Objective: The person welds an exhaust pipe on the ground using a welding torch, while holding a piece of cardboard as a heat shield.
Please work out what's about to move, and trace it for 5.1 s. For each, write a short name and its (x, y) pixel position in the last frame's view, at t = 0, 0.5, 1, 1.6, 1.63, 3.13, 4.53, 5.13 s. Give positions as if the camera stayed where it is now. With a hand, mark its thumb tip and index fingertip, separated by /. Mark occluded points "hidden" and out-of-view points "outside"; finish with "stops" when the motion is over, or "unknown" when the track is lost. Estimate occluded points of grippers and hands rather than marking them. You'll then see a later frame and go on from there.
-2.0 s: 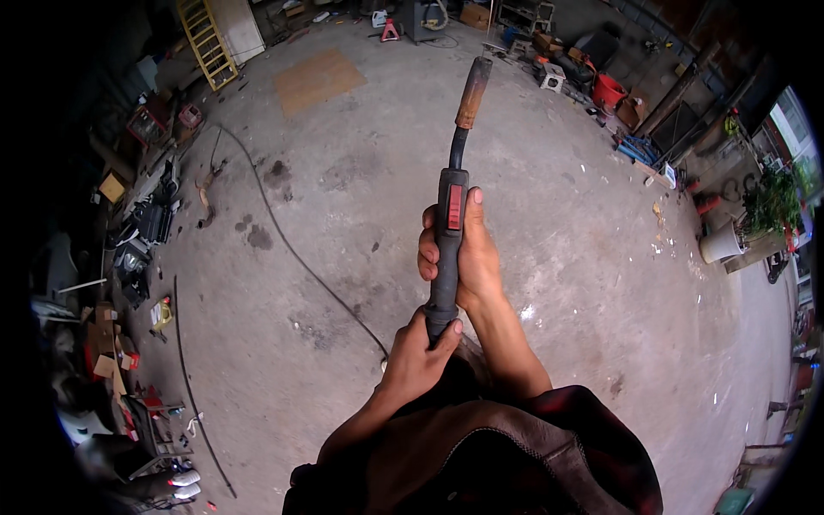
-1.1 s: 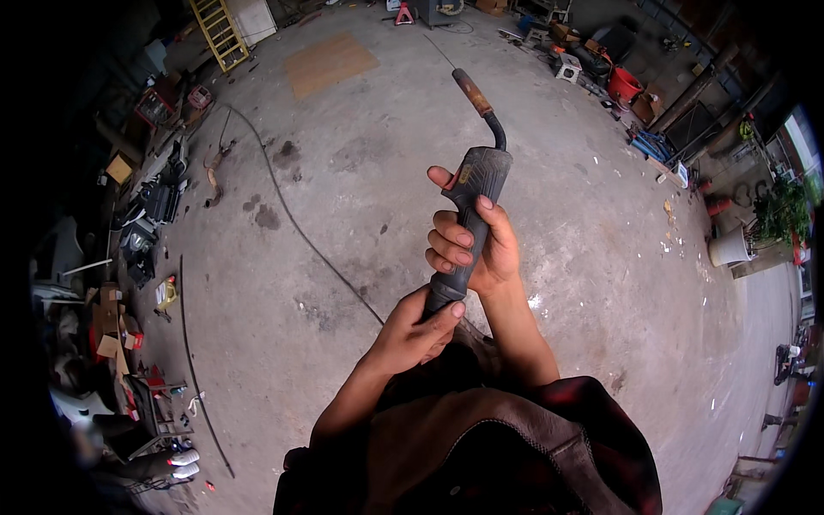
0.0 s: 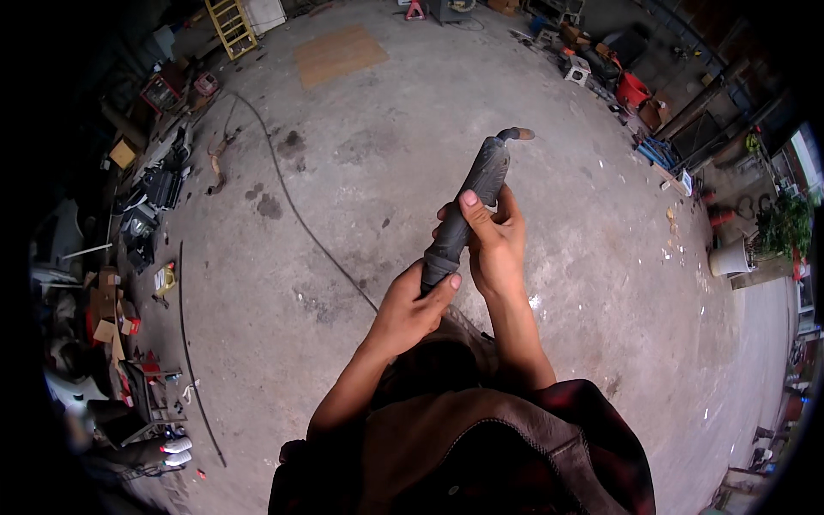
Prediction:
welding torch with copper nozzle: (484, 174) (503, 172) (484, 174) (511, 186) (512, 187) (490, 172) (498, 159) (513, 162)
left hand: (457, 278)/(444, 288) (435, 280)/(442, 302) (451, 259)/(447, 270) (458, 269)/(449, 288) (457, 269)/(448, 288) (474, 286)/(463, 291) (466, 268)/(460, 277) (472, 279)/(455, 286)
right hand: (469, 193)/(472, 188) (498, 204)/(460, 175) (455, 196)/(451, 202) (495, 186)/(469, 206) (498, 187)/(470, 207) (473, 213)/(465, 215) (486, 177)/(459, 178) (495, 189)/(472, 185)

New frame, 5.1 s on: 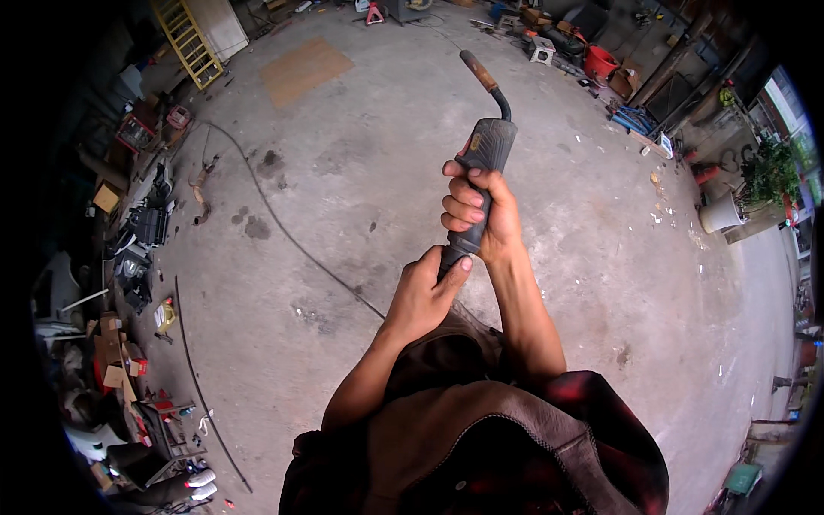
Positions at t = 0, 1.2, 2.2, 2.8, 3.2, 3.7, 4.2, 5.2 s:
welding torch with copper nozzle: (489, 144) (473, 144) (455, 156) (414, 160) (397, 124) (345, 19) (366, 37) (301, 54)
left hand: (467, 263)/(452, 273) (431, 275)/(435, 281) (400, 300)/(413, 302) (379, 308)/(386, 310) (379, 270)/(385, 260) (384, 107)/(388, 102) (418, 86)/(414, 84) (248, 123)/(252, 124)
right hand: (476, 173)/(454, 172) (460, 164)/(440, 163) (439, 176)/(418, 176) (408, 183)/(378, 184) (377, 149)/(350, 157) (325, 32)/(320, 37) (357, 39)/(360, 38) (303, 58)/(301, 58)

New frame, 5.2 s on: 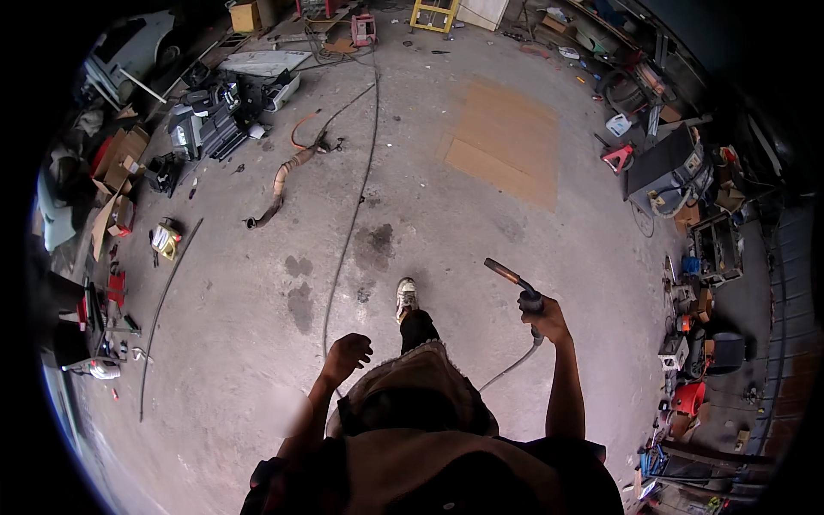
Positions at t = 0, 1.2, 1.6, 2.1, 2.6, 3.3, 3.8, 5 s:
welding torch with copper nozzle: (530, 300) (474, 141) (458, 116) (448, 87) (440, 80) (426, 62) (432, 65) (437, 77)
T-shaped cardboard piece with rounded flaps: (340, 46) (340, 46) (340, 46) (340, 46) (340, 46) (345, 46) (340, 47) (378, 115)
left hand: (365, 343)/(370, 343) (316, 136)/(317, 140) (338, 147)/(339, 150) (340, 99)/(340, 103) (336, 51)/(336, 53) (342, 51)/(340, 54) (331, 54)/(330, 55) (401, 129)/(399, 130)
right hand: (525, 318)/(523, 305) (463, 148)/(467, 145) (452, 118)/(455, 123) (444, 90)/(442, 90) (432, 82)/(436, 83) (417, 65)/(423, 69) (424, 66)/(428, 70) (436, 78)/(437, 80)

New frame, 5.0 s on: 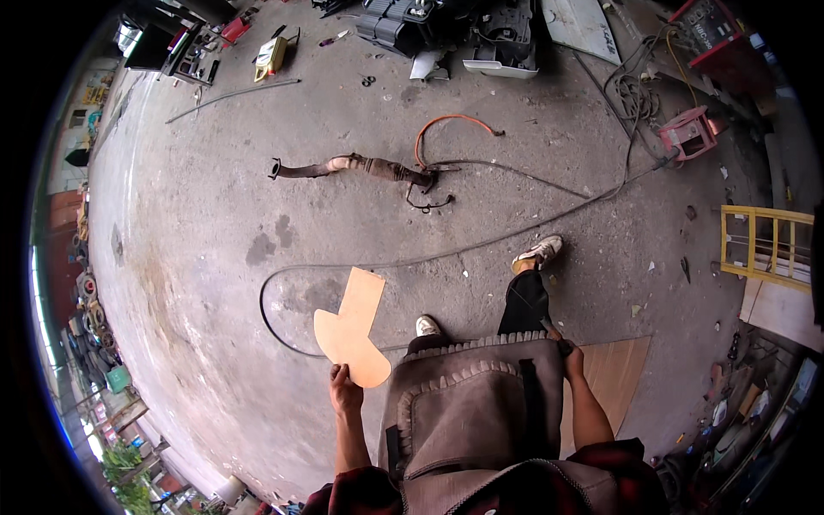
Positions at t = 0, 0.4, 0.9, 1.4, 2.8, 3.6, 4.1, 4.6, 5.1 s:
welding torch with copper nozzle: (561, 345) (486, 310) (457, 243) (459, 204) (459, 205) (466, 193) stops
T-shaped cardboard piece with rounded flaps: (353, 328) (303, 369) (309, 266) (335, 166) (385, 160) (395, 173) (401, 180) (401, 181) (383, 165)
left hand: (341, 367)/(339, 364) (306, 403)/(302, 399) (296, 307)/(292, 294) (315, 190)/(315, 180) (369, 171)/(369, 163) (381, 183)/(383, 174) (386, 192)/(391, 182) (386, 192)/(390, 182) (368, 178)/(369, 169)
right hand: (555, 345)/(556, 345) (482, 324)/(494, 315) (453, 253)/(461, 248) (456, 213)/(464, 210) (459, 213)/(466, 205) (463, 203)/(470, 200) stops

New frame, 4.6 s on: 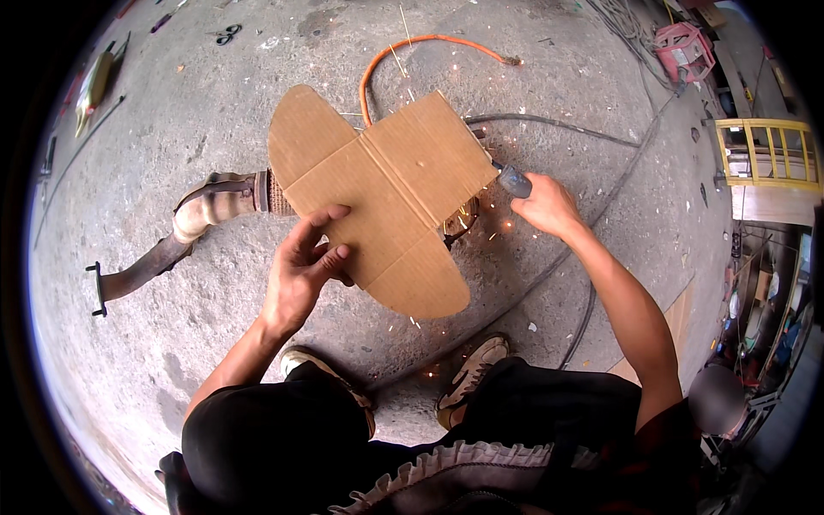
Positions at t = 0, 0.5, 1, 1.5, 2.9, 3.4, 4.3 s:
T-shaped cardboard piece with rounded flaps: (385, 196) (312, 163) (288, 160) (255, 168) (358, 199) (286, 167) (213, 197)
left hand: (345, 247)/(342, 212) (275, 226)/(268, 195) (248, 228)/(240, 199) (224, 233)/(218, 207) (320, 251)/(316, 225) (249, 238)/(241, 213) (180, 269)/(174, 244)

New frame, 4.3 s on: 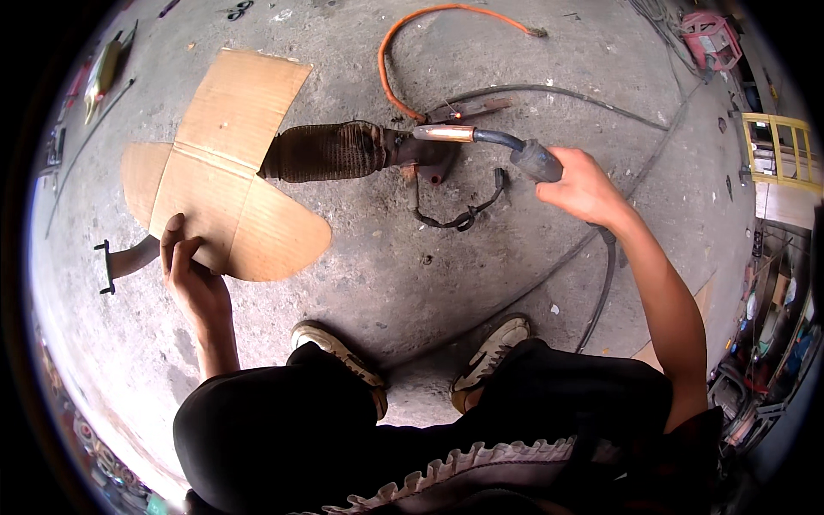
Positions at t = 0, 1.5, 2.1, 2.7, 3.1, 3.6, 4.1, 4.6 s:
welding torch with copper nozzle: (536, 161) (509, 155) (506, 155) (505, 155) (509, 156) (512, 156) (509, 155) (505, 155)
T-shaped cardboard piece with rounded flaps: (221, 167) (200, 169) (225, 168) (291, 172) (309, 173) (251, 160) (238, 160) (279, 165)
left hand: (186, 241)/(181, 217) (158, 232)/(146, 213) (184, 226)/(190, 211) (231, 218)/(228, 195) (252, 217)/(245, 192) (207, 219)/(203, 201) (198, 224)/(196, 208) (227, 223)/(221, 200)
right hand: (541, 187)/(544, 175) (518, 184)/(520, 173) stops

